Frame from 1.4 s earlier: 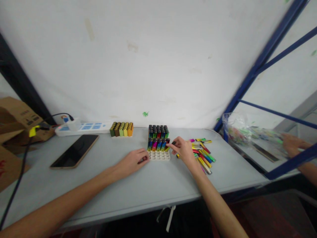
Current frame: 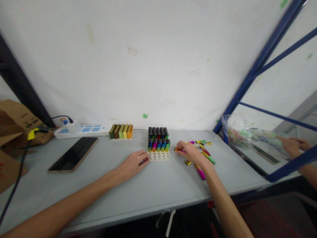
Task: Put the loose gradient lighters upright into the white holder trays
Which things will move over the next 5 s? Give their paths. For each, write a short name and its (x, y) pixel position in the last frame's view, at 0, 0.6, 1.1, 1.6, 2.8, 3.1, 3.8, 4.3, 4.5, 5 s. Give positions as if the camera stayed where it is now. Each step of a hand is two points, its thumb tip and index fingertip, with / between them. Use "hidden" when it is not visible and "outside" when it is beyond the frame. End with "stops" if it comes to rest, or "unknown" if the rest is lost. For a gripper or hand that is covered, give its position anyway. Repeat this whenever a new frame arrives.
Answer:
pink-gold gradient lighter: (179, 149) (163, 150) (154, 146) (153, 149) stops
red-gold gradient lighter: hidden hidden hidden hidden hidden (188, 150) (170, 157) (169, 151) (167, 152) (162, 150)
right hand: (176, 152)/(176, 149) (162, 152)/(163, 149) (154, 150)/(155, 142) (155, 148)/(154, 144) (161, 145)/(164, 145) (187, 151)/(185, 152) (167, 147)/(160, 145) (166, 152)/(163, 150) (165, 154)/(162, 146) (163, 152)/(162, 145)

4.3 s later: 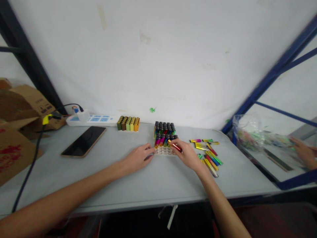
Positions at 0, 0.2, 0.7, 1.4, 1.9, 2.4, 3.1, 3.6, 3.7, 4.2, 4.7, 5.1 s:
red-gold gradient lighter: (176, 147) (174, 148) (169, 146) (162, 144) stops
green-gold gradient lighter: (197, 159) (197, 159) (197, 159) (197, 159) (197, 159) (197, 159) (184, 149) (166, 146) stops
right hand: (173, 148)/(170, 145) (172, 149)/(168, 142) (169, 147)/(169, 141) (164, 142)/(162, 140) (200, 147)/(197, 143) (204, 155)/(200, 148) (186, 148)/(185, 146) (170, 144)/(165, 140) (170, 144)/(166, 139) (170, 141)/(167, 139) (168, 142)/(167, 139) (171, 142)/(169, 140)

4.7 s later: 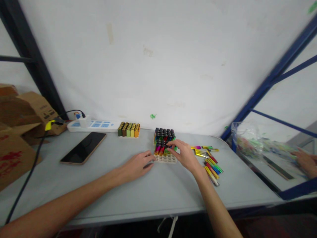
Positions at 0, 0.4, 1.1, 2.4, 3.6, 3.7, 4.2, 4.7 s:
green-gold gradient lighter: hidden hidden hidden (184, 145) (174, 152) (173, 152) stops
right hand: (168, 149)/(167, 146) (171, 149)/(169, 147) (199, 155)/(200, 145) (186, 147)/(181, 144) (178, 150)/(174, 148) (177, 149)/(174, 148) (176, 149)/(172, 145) (175, 151)/(172, 149)

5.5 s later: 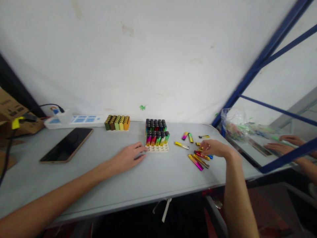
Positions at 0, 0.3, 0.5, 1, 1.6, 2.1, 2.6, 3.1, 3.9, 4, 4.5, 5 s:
red-gold gradient lighter: (201, 155) (200, 155) (195, 145) (172, 145) (166, 142) stops
silver-gold gradient lighter: (181, 145) (181, 145) (181, 145) hidden hidden hidden (180, 144) (175, 138) (149, 142) (147, 141) stops
right hand: (203, 155)/(200, 150) (201, 157)/(201, 155) (193, 147)/(194, 145) (170, 145)/(168, 139) (169, 139)/(168, 137) (169, 140)/(166, 137) (180, 144)/(179, 141) (174, 140)/(173, 132) (154, 142)/(151, 135) (151, 142)/(149, 138) (151, 144)/(145, 139) (188, 137)/(185, 134)

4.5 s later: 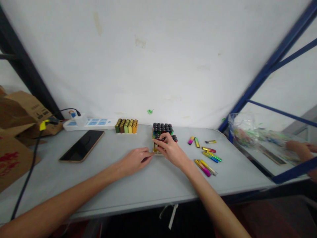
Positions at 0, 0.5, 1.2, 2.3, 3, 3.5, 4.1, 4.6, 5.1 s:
pink-gold gradient lighter: (191, 141) (191, 141) (188, 144) (189, 144) (180, 143) (178, 144) (171, 149) (163, 148) (161, 147)
left hand: (152, 157)/(155, 157) (152, 157)/(156, 157) (153, 158)/(156, 158) (152, 157)/(147, 159) (154, 154)/(153, 155) (157, 155)/(155, 157) stops
right hand: (159, 146)/(153, 142) (194, 142)/(192, 138) (186, 149)/(183, 147) (188, 146)/(184, 142) (181, 143)/(179, 136) (176, 147)/(177, 143) (169, 151)/(173, 146) (166, 148)/(164, 141) (164, 148)/(159, 143)

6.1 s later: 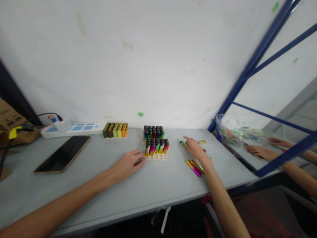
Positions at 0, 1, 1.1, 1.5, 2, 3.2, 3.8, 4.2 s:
green-gold gradient lighter: (184, 144) (158, 149) stops
silver-gold gradient lighter: (202, 142) (202, 142) (202, 142) (202, 142) (202, 142) (201, 143) (198, 146) (195, 146)
right hand: (187, 145)/(183, 138) (159, 149)/(159, 146) (159, 151)/(157, 147) (160, 152)/(157, 149) (158, 150)/(156, 147) (201, 146)/(198, 143) (197, 143)/(196, 143) (195, 147)/(195, 147)

